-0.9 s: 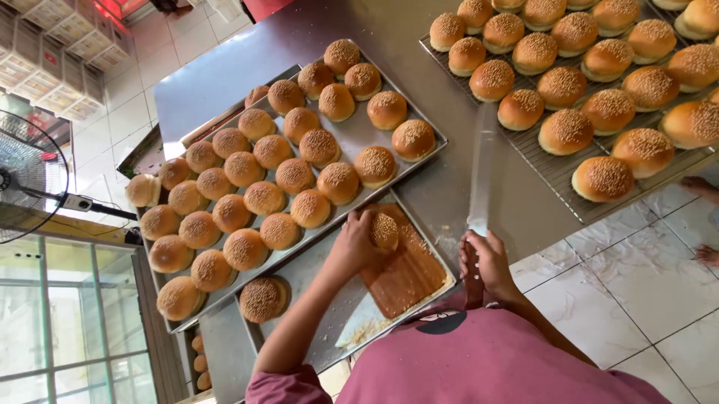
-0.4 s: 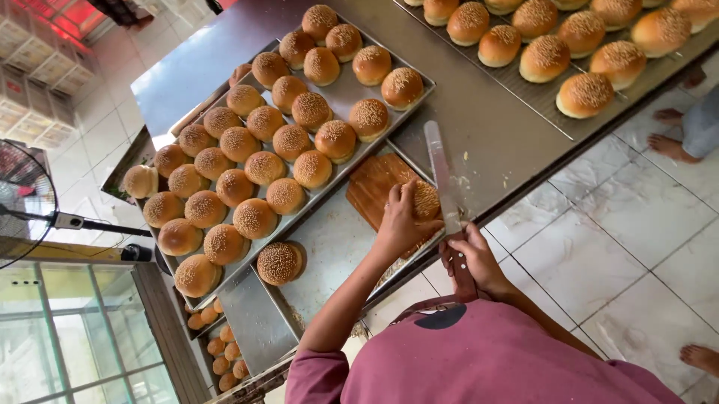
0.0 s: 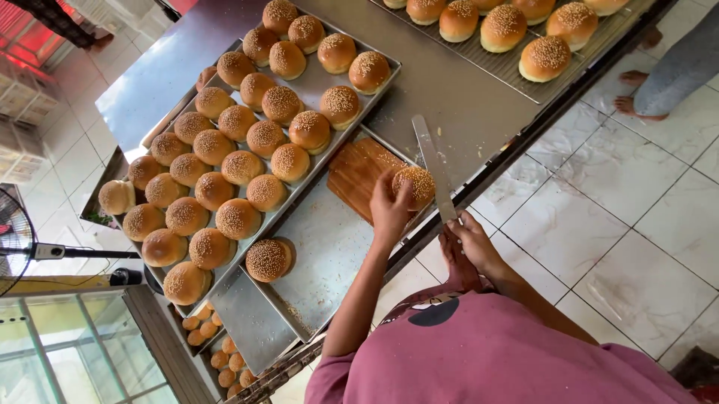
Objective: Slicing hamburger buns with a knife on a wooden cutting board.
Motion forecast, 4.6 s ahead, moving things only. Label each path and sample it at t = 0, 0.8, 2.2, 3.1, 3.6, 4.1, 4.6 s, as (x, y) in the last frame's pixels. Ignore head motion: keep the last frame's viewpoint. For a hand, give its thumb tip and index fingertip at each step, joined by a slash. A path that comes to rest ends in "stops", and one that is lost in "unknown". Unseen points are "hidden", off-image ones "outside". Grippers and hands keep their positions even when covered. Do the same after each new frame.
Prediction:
long bread knife: (440, 191) (433, 188) (425, 229) (503, 172) (513, 136) (526, 103) (511, 97)
sesame hamburger bun: (413, 187) (419, 189) (416, 187) (426, 194) (380, 152) (316, 80) (312, 84)
left hand: (410, 186)/(392, 169) (404, 174)/(408, 165) (414, 175)/(405, 164) (419, 212)/(414, 165) (380, 185)/(373, 135) (330, 100)/(294, 70) (344, 76)/(315, 48)
right hand: (451, 222)/(446, 220) (437, 204)/(434, 211) (429, 249)/(424, 257) (487, 200)/(480, 202) (500, 173)/(490, 174) (516, 148)/(505, 148) (507, 151)/(496, 151)

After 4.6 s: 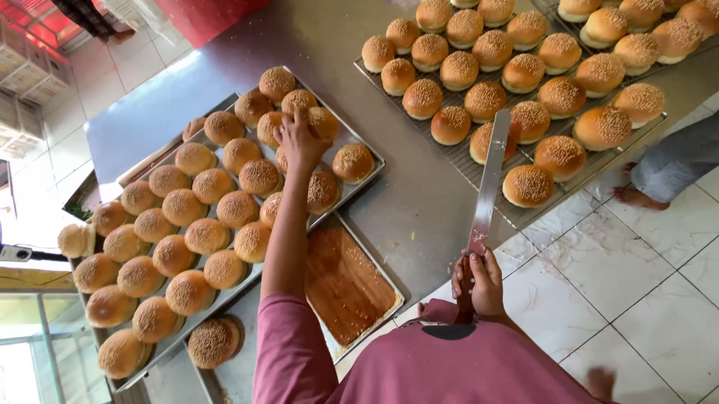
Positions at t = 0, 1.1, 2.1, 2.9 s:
long bread knife: (485, 204) (412, 305) (400, 298) (391, 302)
sesame hamburger bun: (320, 125) (372, 298) (375, 288) (378, 282)
left hand: (330, 144)/(304, 114) (383, 275)/(358, 248) stops
right hand: (475, 258)/(464, 254) (424, 350)/(417, 329) (410, 335)/(403, 322) (399, 333)/(394, 340)

